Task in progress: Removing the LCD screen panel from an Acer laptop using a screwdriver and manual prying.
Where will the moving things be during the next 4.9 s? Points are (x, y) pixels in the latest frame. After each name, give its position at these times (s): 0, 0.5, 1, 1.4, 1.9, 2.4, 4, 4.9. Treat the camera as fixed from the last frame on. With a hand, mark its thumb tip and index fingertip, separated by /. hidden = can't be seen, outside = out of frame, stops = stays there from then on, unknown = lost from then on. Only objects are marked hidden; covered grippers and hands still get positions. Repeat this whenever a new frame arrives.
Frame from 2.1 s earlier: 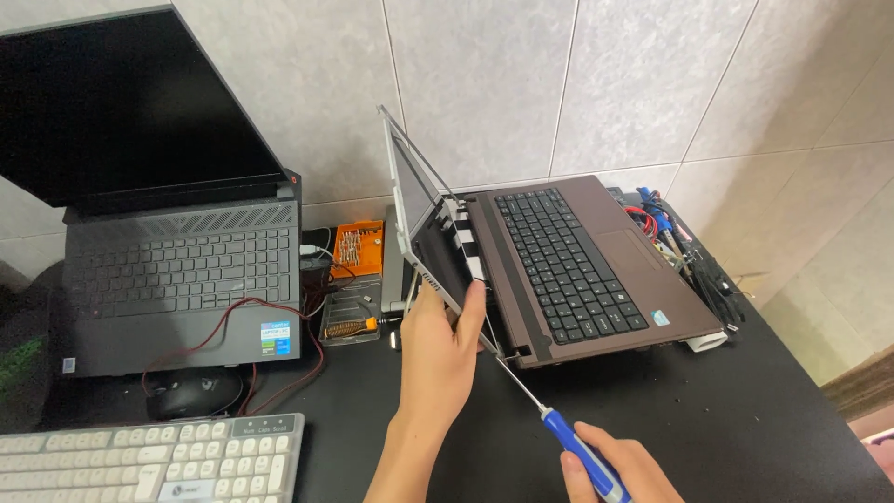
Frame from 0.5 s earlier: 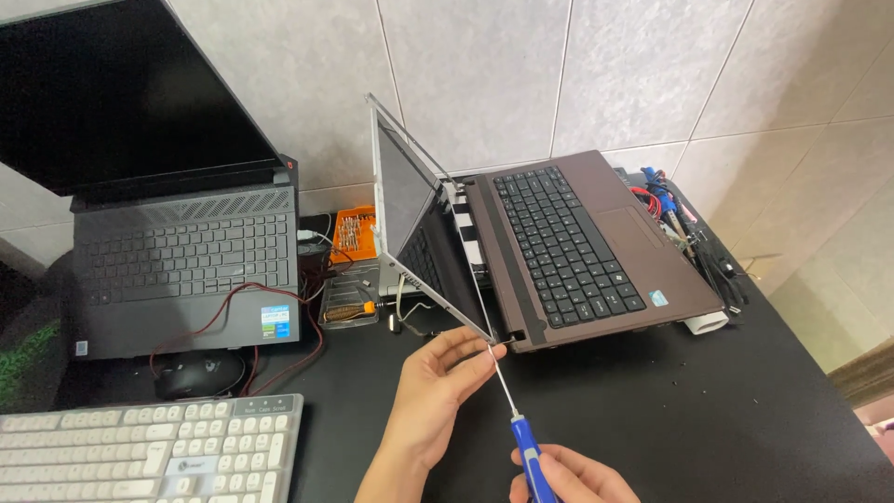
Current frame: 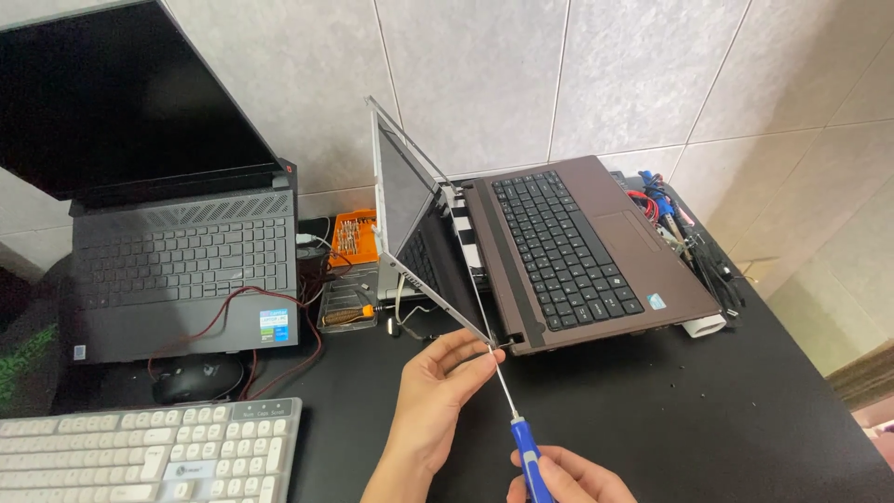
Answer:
blue-handled screwdriver: hidden hidden (513, 419) (503, 416) (498, 418) (491, 418) stops
left hand: (494, 358)/(482, 335) (492, 355)/(481, 333) (485, 344)/(482, 332) (481, 341)/(479, 333) (492, 366)/(497, 358) (487, 372)/(508, 383) (477, 364)/(502, 376) (476, 355)/(504, 368)

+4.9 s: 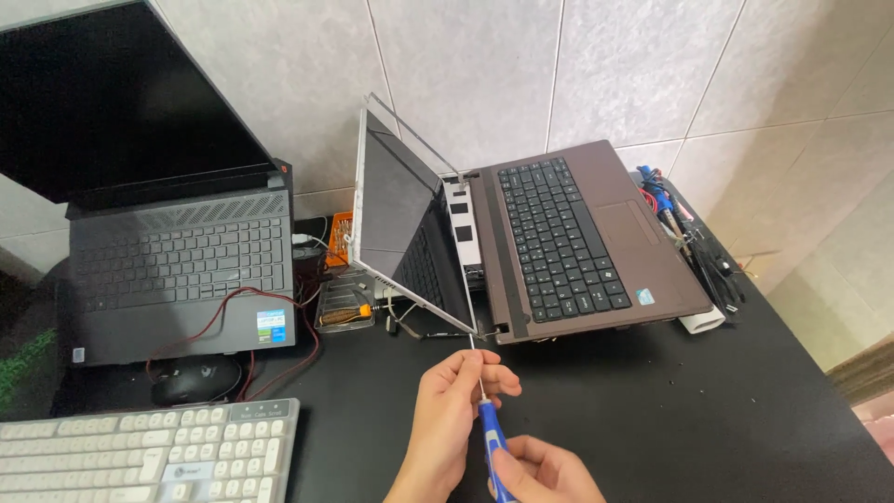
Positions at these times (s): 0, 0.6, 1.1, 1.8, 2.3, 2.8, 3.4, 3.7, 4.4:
right hand: (498, 449)/(480, 464) (516, 434)/(464, 469) unknown

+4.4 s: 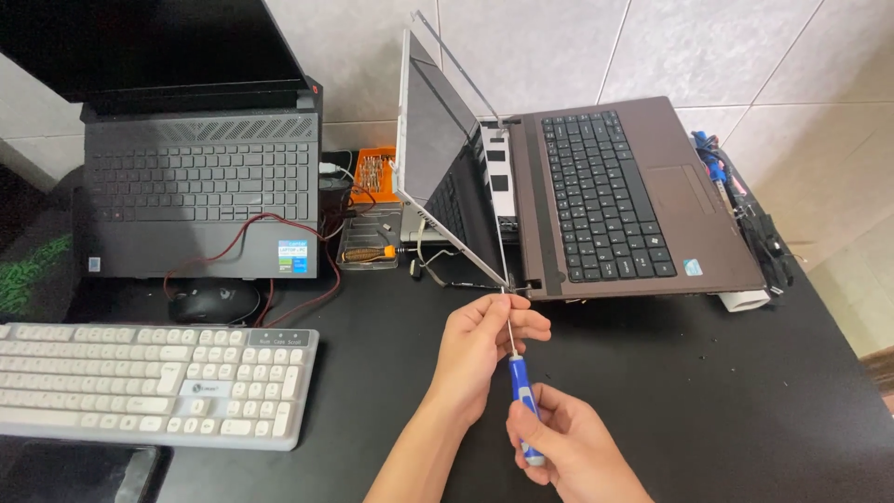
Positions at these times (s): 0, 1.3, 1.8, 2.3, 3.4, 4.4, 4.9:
blue-handled screwdriver: (520, 376) (513, 375) (513, 375) (516, 377) (470, 388) (475, 363) (469, 355)
left hand: (504, 296)/(531, 310) (504, 295)/(524, 313) (506, 294)/(526, 312) (519, 299)/(528, 314) (468, 309)/(488, 324) (467, 281)/(487, 288) (465, 275)/(490, 281)
right hand: (507, 405)/(522, 422) (523, 392)/(488, 399) (514, 382)/(476, 406) (513, 382)/(496, 423) (539, 399)/(521, 394) (481, 403)/(455, 427) (470, 396)/(450, 418)

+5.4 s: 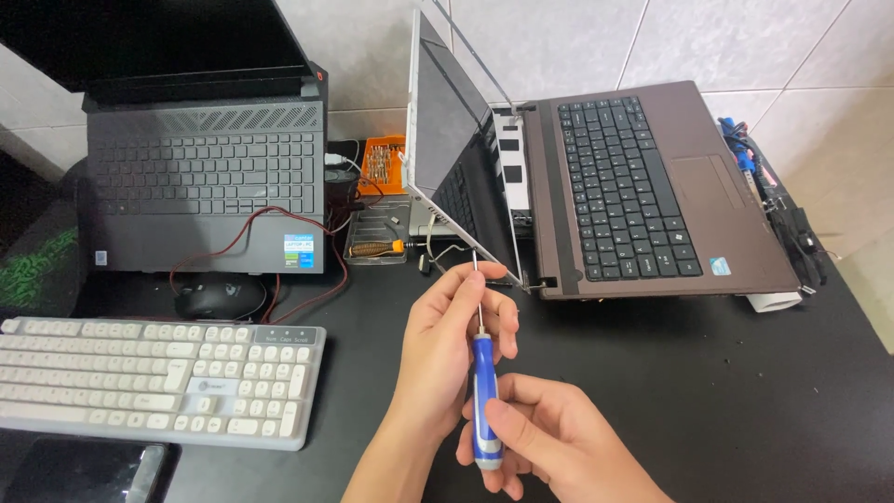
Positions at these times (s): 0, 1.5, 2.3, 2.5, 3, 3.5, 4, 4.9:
blue-handled screwdriver: (483, 359) (475, 356) (462, 348) (468, 345) (457, 348) (453, 344) stops
left hand: (479, 273)/(506, 278) (480, 366)/(515, 380) (474, 382)/(460, 376) (489, 386)/(466, 387) (483, 377)/(456, 386) (457, 383)/(453, 400) (467, 381)/(439, 385) (463, 372)/(454, 386)
right hand: (482, 403)/(461, 425) (473, 402)/(460, 435) (494, 238)/(467, 252) (491, 240)/(471, 255) (492, 243)/(461, 251) (493, 242)/(465, 250) stops

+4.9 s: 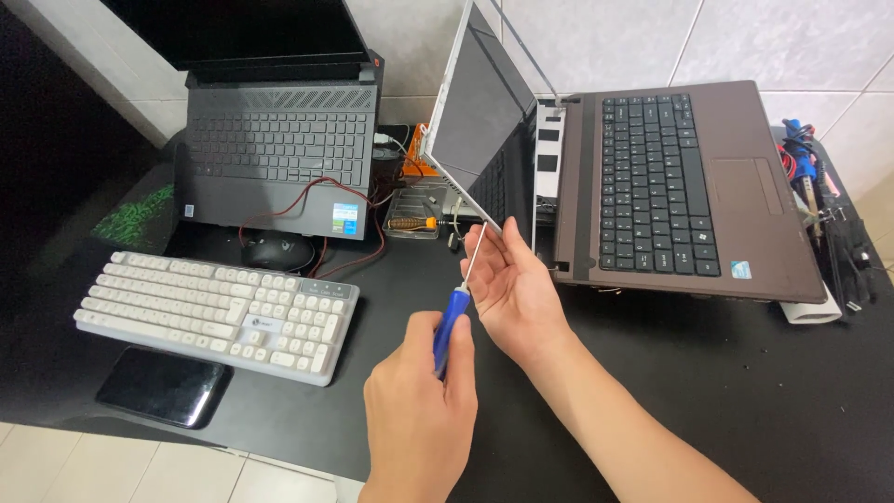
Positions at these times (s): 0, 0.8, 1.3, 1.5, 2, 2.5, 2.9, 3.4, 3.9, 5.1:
left hand: (461, 328)/(453, 341) (463, 321)/(467, 341) (471, 305)/(471, 341) (476, 336)/(462, 333) (455, 318)/(469, 362) (476, 324)/(463, 332) (451, 316)/(475, 336) (468, 325)/(458, 328) (446, 315)/(471, 366) (464, 318)/(450, 318)

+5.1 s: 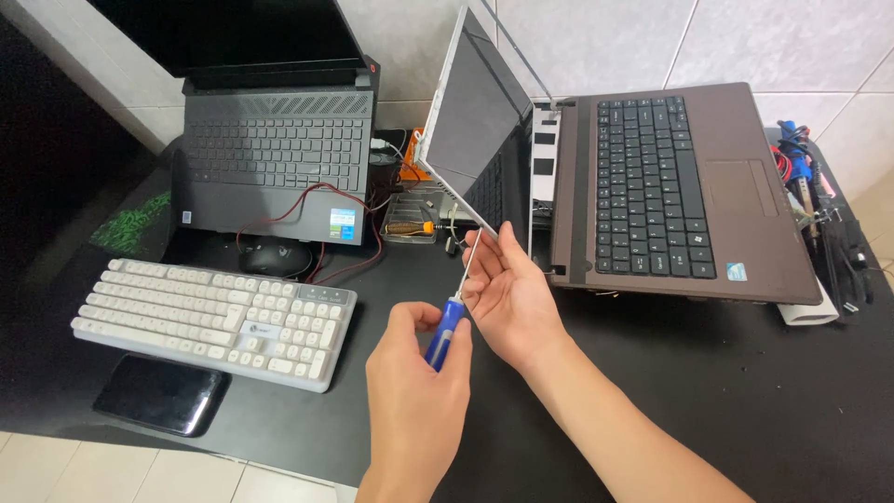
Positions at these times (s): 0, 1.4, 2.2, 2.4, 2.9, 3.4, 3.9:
blue-handled screwdriver: (454, 309) (462, 310) (463, 312) (461, 312) (459, 319) (448, 341) (456, 343)
left hand: (461, 325)/(448, 325) (482, 326)/(460, 330) (475, 320)/(466, 328) (465, 315)/(482, 336) (459, 323)/(475, 362) (447, 344)/(471, 360) (457, 347)/(471, 367)
right hand: (505, 225)/(480, 232) (505, 225)/(482, 236) (504, 224)/(479, 234) (508, 224)/(477, 234) (511, 228)/(475, 234) (535, 305)/(535, 350) (553, 333)/(535, 316)

